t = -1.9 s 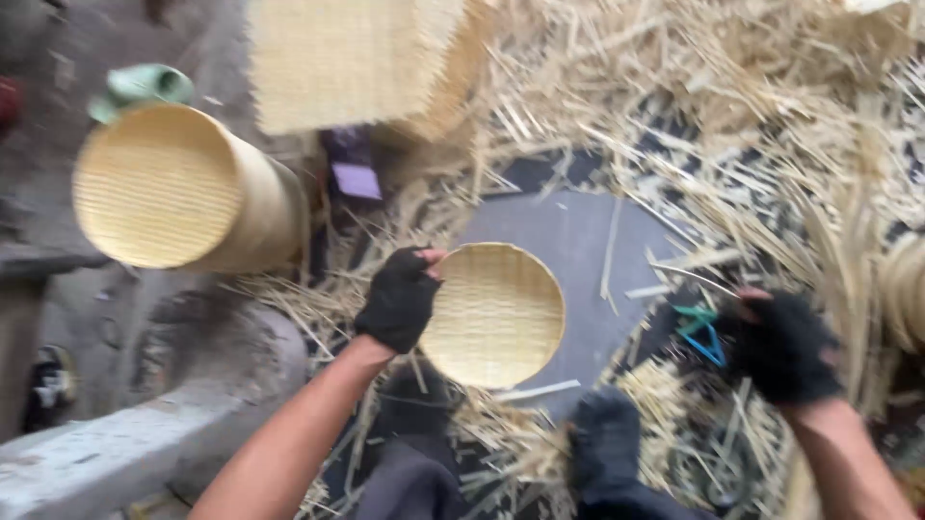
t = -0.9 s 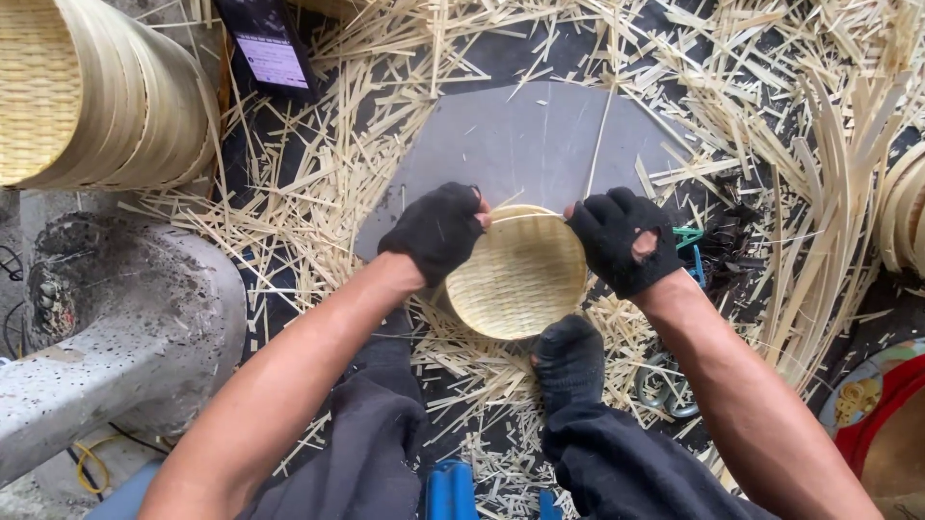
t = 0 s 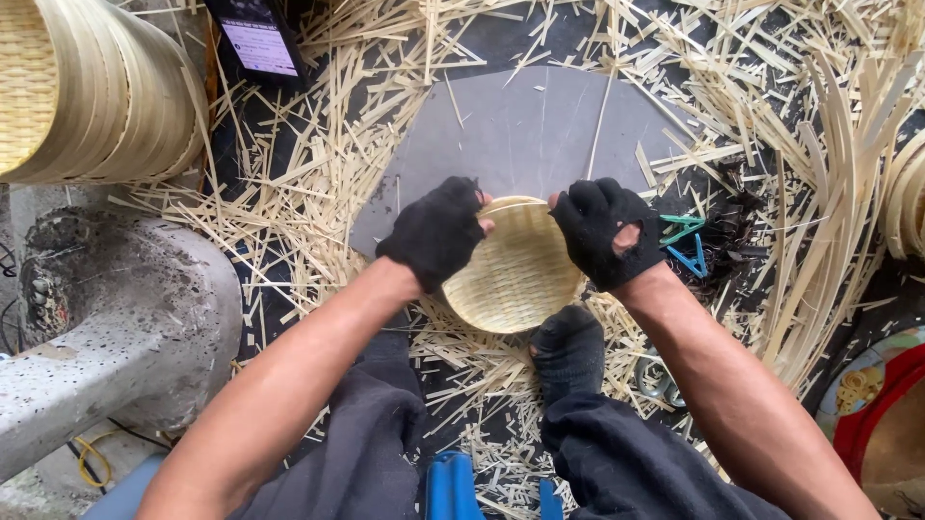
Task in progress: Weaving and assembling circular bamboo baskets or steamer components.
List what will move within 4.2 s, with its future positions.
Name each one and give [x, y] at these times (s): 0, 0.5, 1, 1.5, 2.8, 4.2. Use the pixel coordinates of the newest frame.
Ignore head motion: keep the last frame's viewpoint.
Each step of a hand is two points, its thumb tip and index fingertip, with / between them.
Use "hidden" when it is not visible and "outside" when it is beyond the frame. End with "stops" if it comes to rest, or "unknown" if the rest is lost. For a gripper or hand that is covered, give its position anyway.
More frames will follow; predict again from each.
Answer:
thin bamboo strip: [532, 202] [539, 213] [578, 246] [578, 243] [546, 214] [531, 197]
black binder clip: hidden hidden hidden [729, 276] [538, 204] [453, 317]
left hand: [489, 221]/[483, 207] [482, 219]/[476, 215] [481, 222]/[476, 214] [479, 222]/[477, 212] [474, 216]/[469, 210] [472, 222]/[462, 207]
right hand: [564, 213]/[558, 205] [565, 217]/[574, 210] [732, 262]/[739, 239] [739, 278]/[755, 253] [537, 230]/[537, 199] [544, 208]/[540, 189]

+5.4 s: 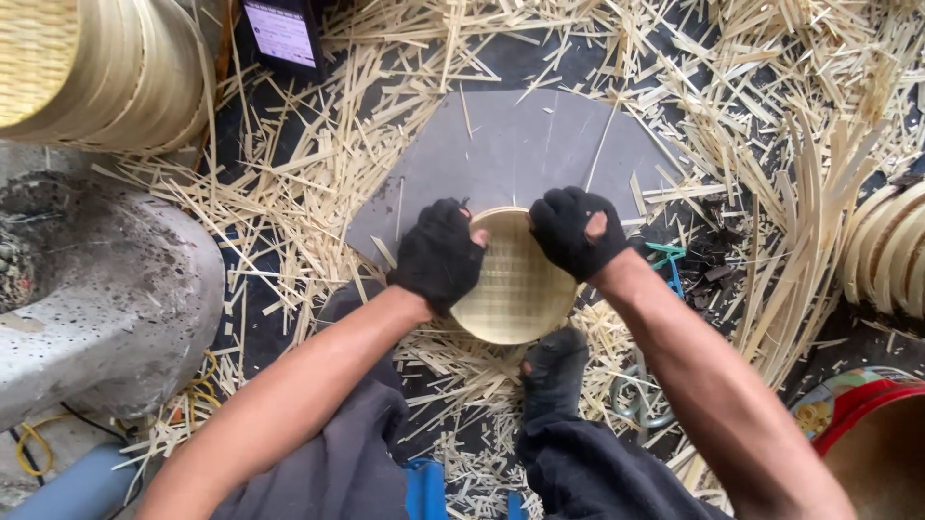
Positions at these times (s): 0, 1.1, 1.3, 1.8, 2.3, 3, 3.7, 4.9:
round woven bamboo tray: [510, 276] [516, 277] [506, 278] [502, 276] [492, 285] [500, 287] [503, 291] [502, 295]
thin bamboo strip: [517, 209] [527, 212] [511, 216] [547, 228] [509, 228] [513, 222] [510, 230] hidden
left hand: [481, 231]/[467, 216] [481, 223]/[473, 212] [495, 220]/[483, 208] [491, 213]/[479, 207] [498, 228]/[491, 216] [484, 235]/[473, 219] [500, 232]/[492, 218] [493, 235]/[488, 224]
right hand: [536, 219]/[544, 217] [550, 229]/[555, 228] [530, 230]/[538, 226] [562, 258]/[563, 251] [527, 240]/[533, 236] [546, 242]/[552, 242] [529, 239]/[533, 235] [527, 246]/[528, 242]

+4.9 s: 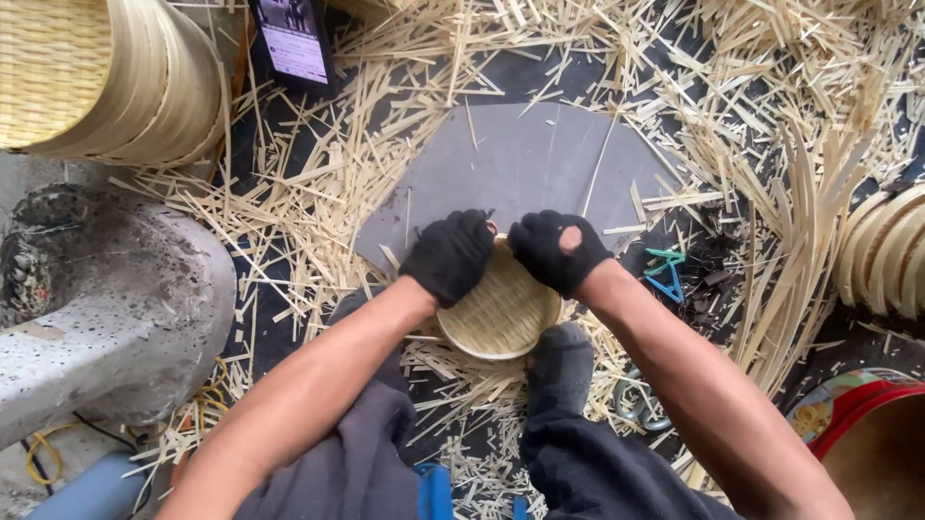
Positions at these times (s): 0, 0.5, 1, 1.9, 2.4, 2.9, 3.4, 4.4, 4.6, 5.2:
round woven bamboo tray: [497, 296] [508, 290] [502, 287] [501, 283] [500, 283] [502, 283] [503, 286] [530, 279] [538, 279] [526, 274]
black binder clip: hidden hidden [551, 248] hidden hidden [536, 234] [536, 234] hidden hidden hidden
left hand: [488, 237]/[482, 226] [480, 235]/[475, 227] [491, 229]/[487, 222] [495, 236]/[506, 225] [497, 234]/[500, 226] [494, 235]/[501, 225] [445, 327]/[463, 234] [504, 254]/[513, 230] [506, 247]/[512, 228] [517, 244]/[525, 222]
right hand: [521, 248]/[522, 244] [529, 240]/[532, 235] [542, 258]/[552, 242] [542, 257]/[536, 230] [537, 242]/[536, 229] [557, 264]/[558, 238] [561, 310]/[559, 249] [569, 235]/[555, 217] [572, 239]/[562, 229] [573, 236]/[563, 212]

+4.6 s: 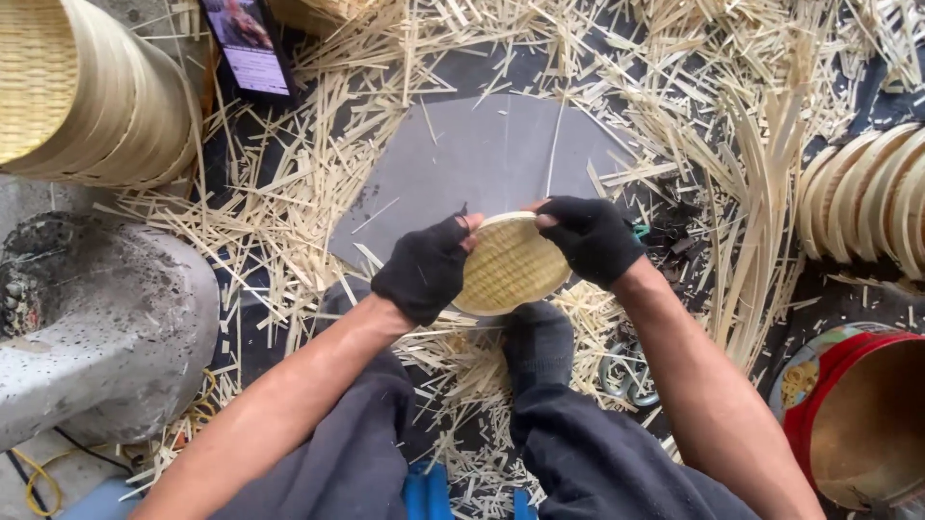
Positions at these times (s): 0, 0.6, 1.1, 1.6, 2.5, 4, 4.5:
round woven bamboo tray: [510, 264] [496, 258] [491, 234] [491, 261] [504, 255] [501, 264] [497, 256]
black binder clip: hidden hidden [481, 292] [459, 311] hidden [530, 233] [530, 206]
left hand: [472, 237]/[477, 220] [480, 232]/[487, 211] [441, 209]/[451, 197] [487, 226]/[492, 215] [466, 233]/[473, 215] [463, 247]/[470, 228] [444, 236]/[450, 227]
right hand: [537, 223]/[527, 215] [533, 217]/[524, 199] [560, 218]/[545, 222] [510, 218]/[501, 219] [547, 224]/[534, 215] [544, 250]/[530, 230] [549, 224]/[540, 210]

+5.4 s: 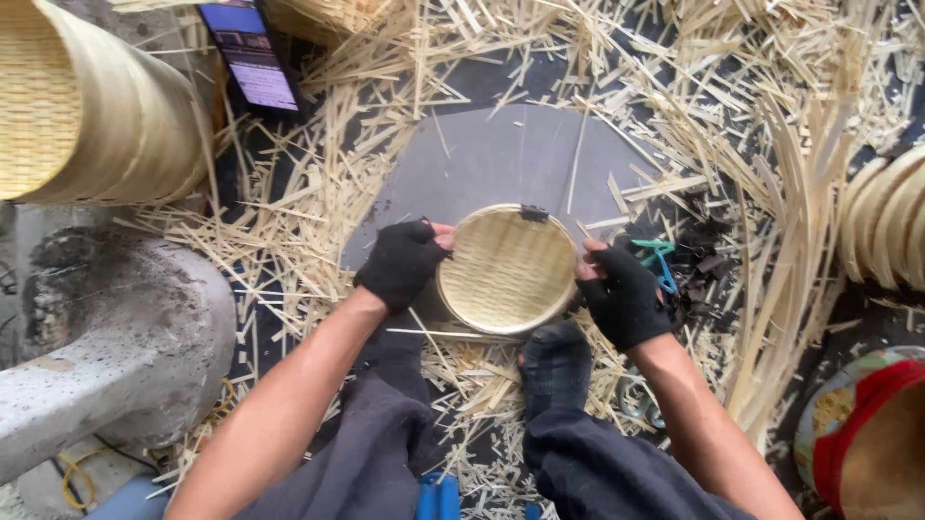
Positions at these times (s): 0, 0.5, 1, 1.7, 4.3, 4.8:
round woven bamboo tray: [507, 269] [501, 267] [501, 267] [501, 267] outside outside
black binder clip: [533, 214] [533, 214] [533, 214] [533, 214] outside outside
left hand: [455, 243]/[457, 238] [289, 129]/[245, 107] [278, 85]/[255, 63] [267, 90]/[240, 68] [425, 279]/[425, 267] [431, 282]/[415, 241]
right hand: [581, 272]/[588, 246] [574, 262]/[574, 244] [580, 264]/[580, 246] [579, 261]/[582, 239] outside [758, 347]/[772, 345]

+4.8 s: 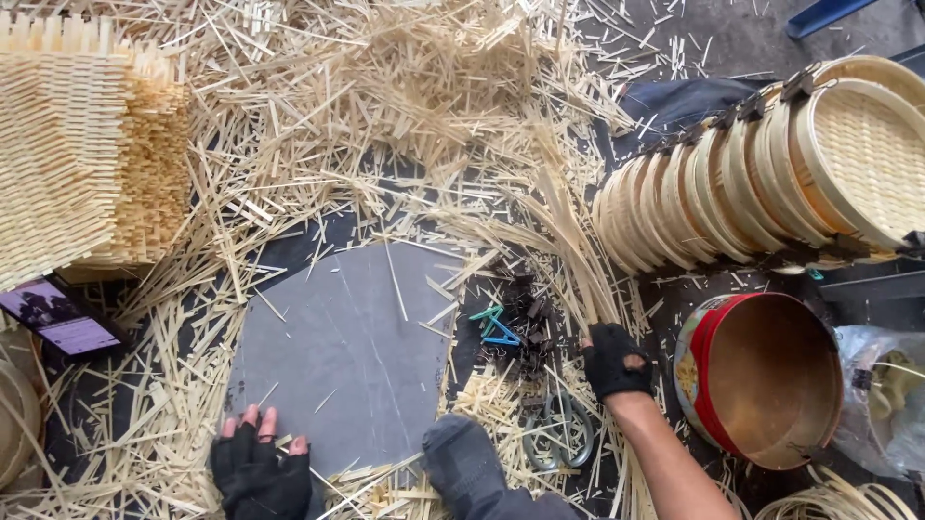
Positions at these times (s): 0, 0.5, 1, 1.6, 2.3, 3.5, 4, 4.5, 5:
thin bamboo strip: hidden hidden [594, 314] [611, 284] [374, 417] hidden hidden hidden [545, 373]
round woven bamboo tray: outside outside outside outside outside outside outside outside [348, 407]
left hand: [303, 444]/[270, 415] [302, 450]/[266, 419] [301, 450]/[265, 417] [289, 437]/[263, 409] [281, 384]/[286, 383] outside outside outside [289, 388]/[297, 379]
right hand: [584, 343]/[594, 336] [585, 340]/[593, 339] [582, 347]/[595, 344] [620, 328]/[623, 322] [458, 445]/[472, 462] unknown

